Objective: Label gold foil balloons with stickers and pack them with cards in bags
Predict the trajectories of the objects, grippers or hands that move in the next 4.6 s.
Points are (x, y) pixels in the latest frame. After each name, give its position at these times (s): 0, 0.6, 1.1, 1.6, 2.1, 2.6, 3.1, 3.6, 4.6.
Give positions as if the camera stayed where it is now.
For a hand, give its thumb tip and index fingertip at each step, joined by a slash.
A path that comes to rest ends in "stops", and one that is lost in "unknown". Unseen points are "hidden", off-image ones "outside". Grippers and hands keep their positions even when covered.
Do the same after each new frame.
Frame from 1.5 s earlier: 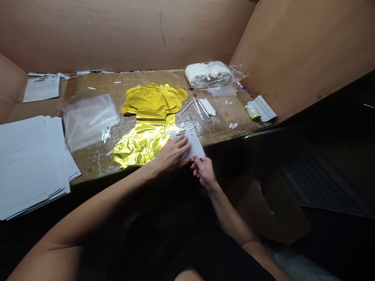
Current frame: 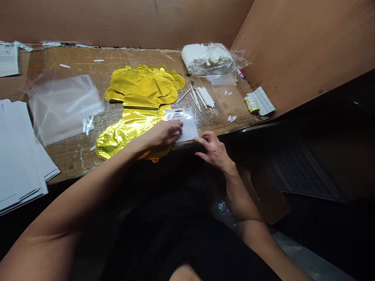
bagged balloon pack with white card: (182, 126) (192, 122) outside stops
gold foil balloon: (139, 113) (139, 113) (139, 113) (146, 116) (128, 106) (78, 21) (147, 146) (143, 136) (150, 155)
left hand: (180, 135)/(180, 139) (175, 138)/(167, 116) (58, 76)/(47, 76) (127, 98)/(119, 106) (113, 65)/(94, 65) (88, 72)/(110, 56) (136, 149)/(135, 153) (136, 146)/(137, 150) (135, 136)/(137, 139)
right hand: (199, 149)/(199, 142) (196, 137)/(199, 135) (226, 158)/(227, 163) (221, 139)/(218, 140) (133, 69)/(140, 77) (140, 56)/(144, 68) (159, 138)/(162, 143) (155, 131)/(158, 128) (151, 123)/(155, 123)

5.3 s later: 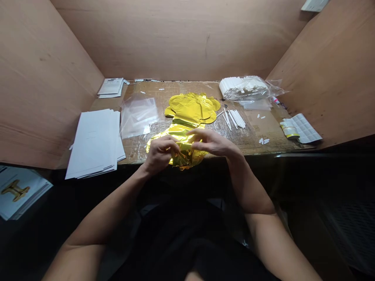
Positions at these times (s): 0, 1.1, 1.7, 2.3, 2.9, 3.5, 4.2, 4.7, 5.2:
gold foil balloon: (184, 148) (152, 145) (158, 159) hidden hidden hidden hidden hidden hidden
white printed folding card: (93, 143) (73, 121) (183, 150) (181, 136) (178, 135) (182, 135) (193, 140) (163, 148) (180, 145)
white straw: hidden hidden hidden (204, 122) (191, 133) hidden hidden hidden hidden
clear plastic bag: (139, 116) (139, 116) (139, 116) (139, 116) (139, 116) (139, 116) (127, 93) (134, 77) (157, 110)
left hand: (178, 151)/(178, 153) (77, 131)/(68, 132) (172, 142)/(171, 144) (180, 131)/(173, 124) (177, 129)/(173, 126) (177, 125)/(173, 123) (127, 99)/(123, 101) (137, 92)/(140, 104) (172, 135)/(169, 126)
right hand: (190, 146)/(186, 143) (156, 139)/(163, 141) (181, 143)/(185, 146) (206, 121)/(206, 128) (190, 131)/(195, 139) (194, 132)/(192, 135) (207, 139)/(205, 142) (177, 140)/(174, 144) (187, 138)/(187, 139)

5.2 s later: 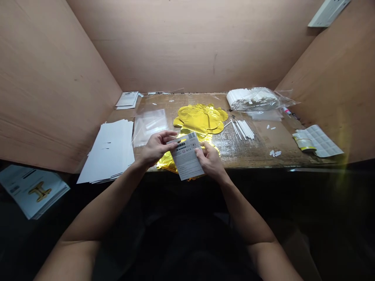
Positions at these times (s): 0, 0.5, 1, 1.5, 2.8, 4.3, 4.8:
white printed folding card: (188, 156) (195, 159) (213, 152) (213, 145) (222, 144) hidden (128, 99)
clear plastic bag: (167, 121) (192, 128) (213, 151) (213, 145) (222, 144) hidden (128, 99)
gold foil balloon: (198, 125) (198, 125) (198, 125) (198, 125) (198, 125) (198, 125) (194, 138)
left hand: (181, 145)/(178, 135) (191, 142)/(183, 138) (214, 158)/(209, 151) (213, 159)/(213, 155) (217, 154)/(217, 155) unknown
right hand: (194, 148)/(195, 149) (202, 146)/(204, 149) (222, 164)/(219, 168) (222, 173)/(221, 181) (219, 164)/(213, 164) (268, 173)/(270, 174) (273, 182)/(273, 179)

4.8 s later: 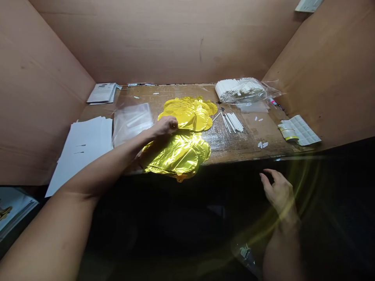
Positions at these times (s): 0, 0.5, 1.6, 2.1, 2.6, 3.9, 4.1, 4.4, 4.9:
gold foil balloon: (182, 137) (183, 133) (175, 87) (186, 142) (171, 159) (166, 184) (167, 172) (170, 168) (160, 173)
left hand: (181, 132)/(177, 133) (181, 119)/(179, 115) (171, 48)/(164, 50) (182, 163)/(190, 161) (165, 160)/(162, 166) (166, 154)/(167, 155) (172, 158)/(168, 149) (176, 162)/(173, 155) (169, 161)/(169, 148)
right hand: (261, 173)/(262, 170) (194, 116)/(195, 123) (179, 65)/(191, 50) (204, 158)/(198, 157) (182, 153)/(182, 153) (179, 152)/(179, 152) (178, 150)/(176, 145) (182, 155)/(180, 149) (176, 158)/(179, 159)

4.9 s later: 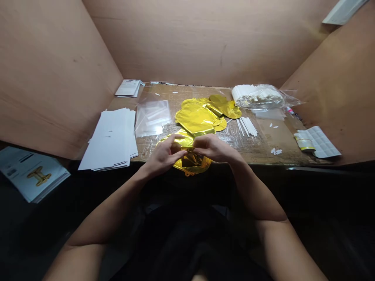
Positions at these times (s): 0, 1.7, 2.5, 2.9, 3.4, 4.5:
white printed folding card: (107, 139) (189, 160) (117, 138) (117, 138) (119, 136) hidden
white printed folding card: hidden (189, 159) (203, 159) (198, 142) (194, 135) (211, 145)
white straw: hidden hidden hidden (224, 128) (211, 135) hidden
clear plastic bag: (152, 117) (152, 117) (152, 117) (152, 117) (152, 117) (150, 108)
right hand: (193, 151)/(195, 152) (189, 145)/(195, 150) (203, 143)/(203, 144) (223, 128)/(222, 134) (215, 139)/(218, 146) (220, 142)/(217, 142)

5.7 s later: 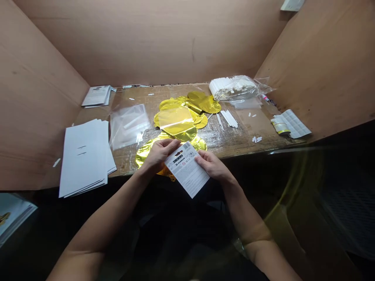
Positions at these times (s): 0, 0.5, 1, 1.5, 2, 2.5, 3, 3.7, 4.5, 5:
white printed folding card: (187, 169) (191, 182) (187, 183) (186, 181) (187, 177) (186, 165) (199, 166) (207, 153) (215, 145) (213, 136)
clear plastic bag: (175, 126) (173, 142) (178, 153) (178, 149) (183, 147) (184, 152) (199, 161) (208, 153) (215, 147) (213, 136)
left hand: (180, 140)/(180, 144) (174, 147)/(176, 152) (178, 169)/(179, 170) (177, 168)/(173, 165) (177, 163)/(178, 161) (182, 154)/(174, 150) (194, 154)/(190, 150) (208, 155)/(201, 150) (213, 160)/(213, 159) (210, 144)/(209, 147)
right hand: (194, 158)/(193, 161) (194, 168)/(192, 171) (194, 172)/(192, 166) (196, 172)/(194, 162) (199, 170)/(199, 159) (197, 171)/(196, 168) (208, 171)/(206, 173) (215, 163)/(215, 161) (218, 163)/(216, 173) (210, 156)/(207, 159)

